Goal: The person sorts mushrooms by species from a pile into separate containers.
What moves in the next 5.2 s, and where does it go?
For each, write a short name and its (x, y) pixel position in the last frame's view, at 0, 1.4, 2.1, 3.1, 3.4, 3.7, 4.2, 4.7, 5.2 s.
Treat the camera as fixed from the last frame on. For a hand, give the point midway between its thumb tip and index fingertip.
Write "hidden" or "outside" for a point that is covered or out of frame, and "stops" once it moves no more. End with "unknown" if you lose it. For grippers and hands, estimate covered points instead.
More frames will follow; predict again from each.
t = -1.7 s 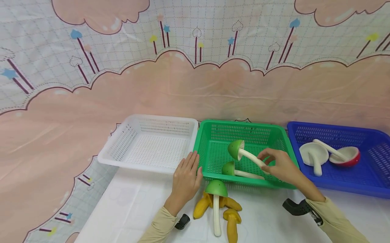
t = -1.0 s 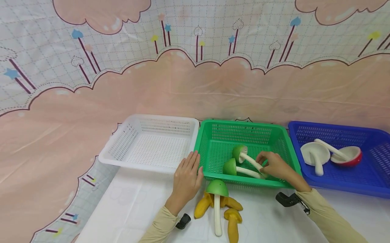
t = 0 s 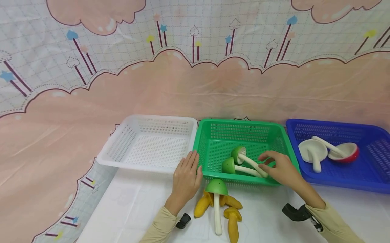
green-capped mushroom with white stem: (216, 200) (216, 200) (216, 200) (216, 200) (221, 196) (226, 189) (232, 177) (239, 166) (245, 154)
right hand: (254, 164) (222, 204) (211, 211) (215, 210) (221, 206) (225, 199) (234, 188) (243, 175) (248, 163)

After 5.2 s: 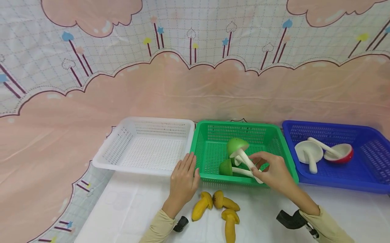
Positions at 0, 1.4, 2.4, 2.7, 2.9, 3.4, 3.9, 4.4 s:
green-capped mushroom with white stem: (243, 155) (256, 157) (259, 159) stops
left hand: (193, 162) (193, 163) (191, 169) (187, 180) (189, 189) (196, 208) stops
right hand: (246, 164) (255, 161) (261, 164) (269, 164) (275, 164) (277, 165) unknown

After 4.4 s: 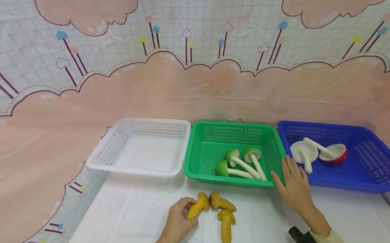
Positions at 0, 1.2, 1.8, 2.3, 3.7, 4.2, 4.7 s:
yellow mushroom: (198, 206) (189, 193) (184, 181) (176, 169) (170, 148) (169, 148) (169, 152)
left hand: (192, 211) (183, 197) (177, 186) (169, 175) (165, 152) (164, 153) (165, 158)

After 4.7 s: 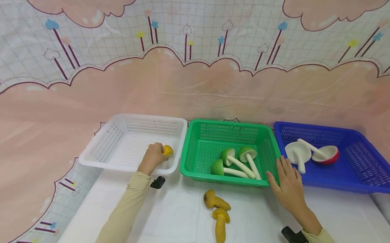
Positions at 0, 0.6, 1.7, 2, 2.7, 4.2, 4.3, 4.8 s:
left hand: (161, 156) (161, 152) (169, 155) (172, 160) (185, 174) (210, 197) (211, 199) (210, 203)

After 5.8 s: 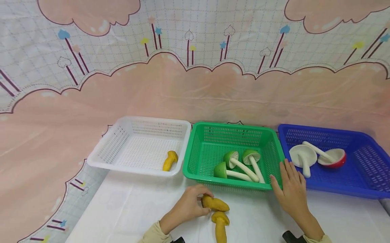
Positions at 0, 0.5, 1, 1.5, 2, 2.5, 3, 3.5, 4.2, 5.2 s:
yellow mushroom with dark-tipped cap: (215, 203) (213, 203) (207, 198) (196, 185) (185, 172) (174, 162) (166, 155) (159, 150) (155, 151) (153, 158)
left hand: (207, 205) (206, 203) (199, 198) (189, 185) (176, 173) (165, 163) (159, 157) (152, 151) (149, 151) (150, 156)

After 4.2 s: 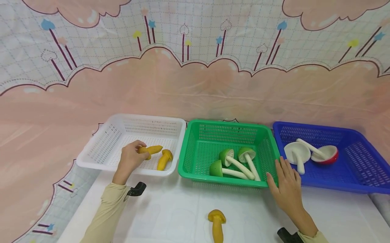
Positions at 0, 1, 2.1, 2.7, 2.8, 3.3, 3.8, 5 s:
yellow mushroom with dark-tipped cap: (149, 151) (147, 158) (144, 159) stops
left hand: (143, 151) (144, 155) (170, 162) (185, 178) (187, 181) (197, 192) (205, 199) (219, 226)

